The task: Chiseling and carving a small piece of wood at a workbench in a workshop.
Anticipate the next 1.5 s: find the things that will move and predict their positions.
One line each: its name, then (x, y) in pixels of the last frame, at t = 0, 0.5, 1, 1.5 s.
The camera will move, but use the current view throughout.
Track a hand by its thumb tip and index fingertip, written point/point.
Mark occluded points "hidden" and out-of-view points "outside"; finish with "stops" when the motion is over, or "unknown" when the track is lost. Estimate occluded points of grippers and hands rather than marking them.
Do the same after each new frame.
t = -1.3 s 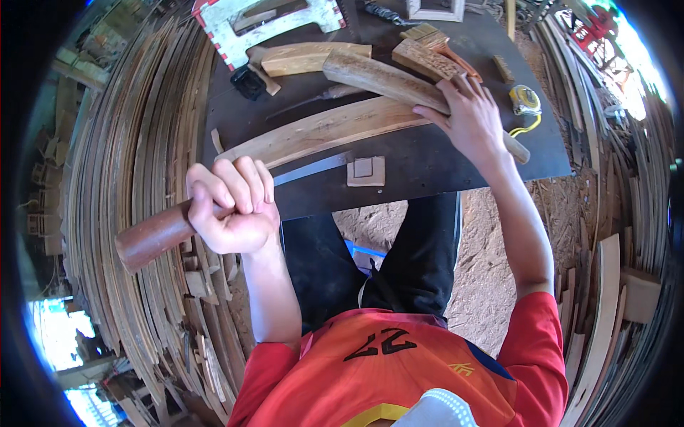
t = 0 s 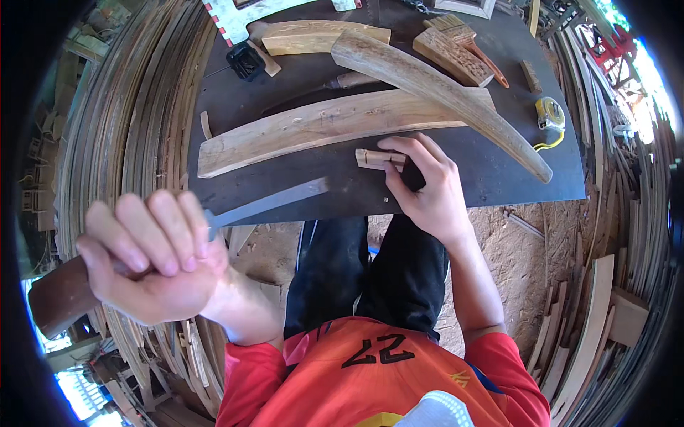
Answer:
chisel with brown wooden handle: (198, 230) (190, 237) (220, 200) (193, 242)
left hand: (80, 242)/(131, 272) (70, 276)/(118, 298) (79, 203)/(139, 242) (89, 268)/(130, 287)
right hand: (395, 166)/(391, 153) (392, 172)/(383, 161) (391, 176)/(381, 164) (397, 169)/(383, 143)

